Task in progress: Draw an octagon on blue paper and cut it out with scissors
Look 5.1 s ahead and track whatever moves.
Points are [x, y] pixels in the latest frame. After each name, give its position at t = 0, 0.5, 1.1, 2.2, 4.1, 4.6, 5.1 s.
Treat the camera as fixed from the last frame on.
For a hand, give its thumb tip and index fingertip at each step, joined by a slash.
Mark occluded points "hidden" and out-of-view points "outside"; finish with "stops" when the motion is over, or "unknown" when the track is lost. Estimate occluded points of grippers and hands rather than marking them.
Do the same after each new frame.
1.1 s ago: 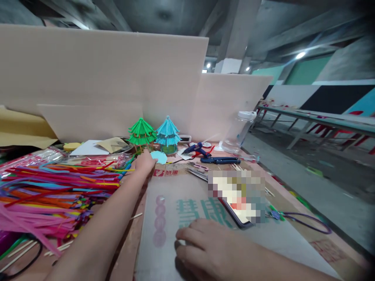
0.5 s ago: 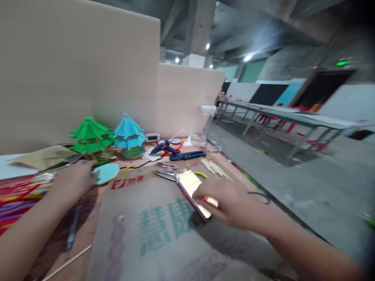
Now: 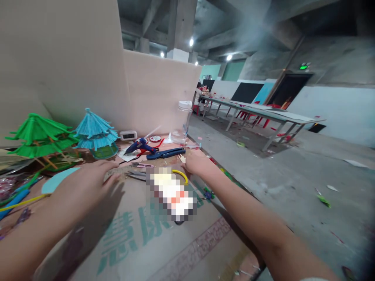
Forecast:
bunch of short wooden sticks: [183, 158] [184, 155] [108, 184] [92, 193] [77, 198] [77, 199] [82, 205]
left hand: [120, 175]/[122, 166] [114, 184]/[112, 180] [111, 183]/[118, 177] [108, 198]/[114, 185] [91, 184]/[100, 182] [95, 185]/[103, 181] unknown
right hand: [183, 166]/[185, 160] [186, 163]/[187, 157] [113, 184]/[111, 188] [105, 202]/[92, 198] [173, 166]/[174, 161] unknown

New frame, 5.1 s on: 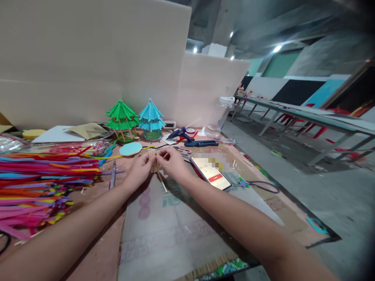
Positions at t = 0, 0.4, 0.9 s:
single short wooden stick: [162, 182] [162, 182] [167, 175]
right hand: [155, 156]/[156, 156] [157, 159]/[157, 157] [170, 176]/[173, 172]

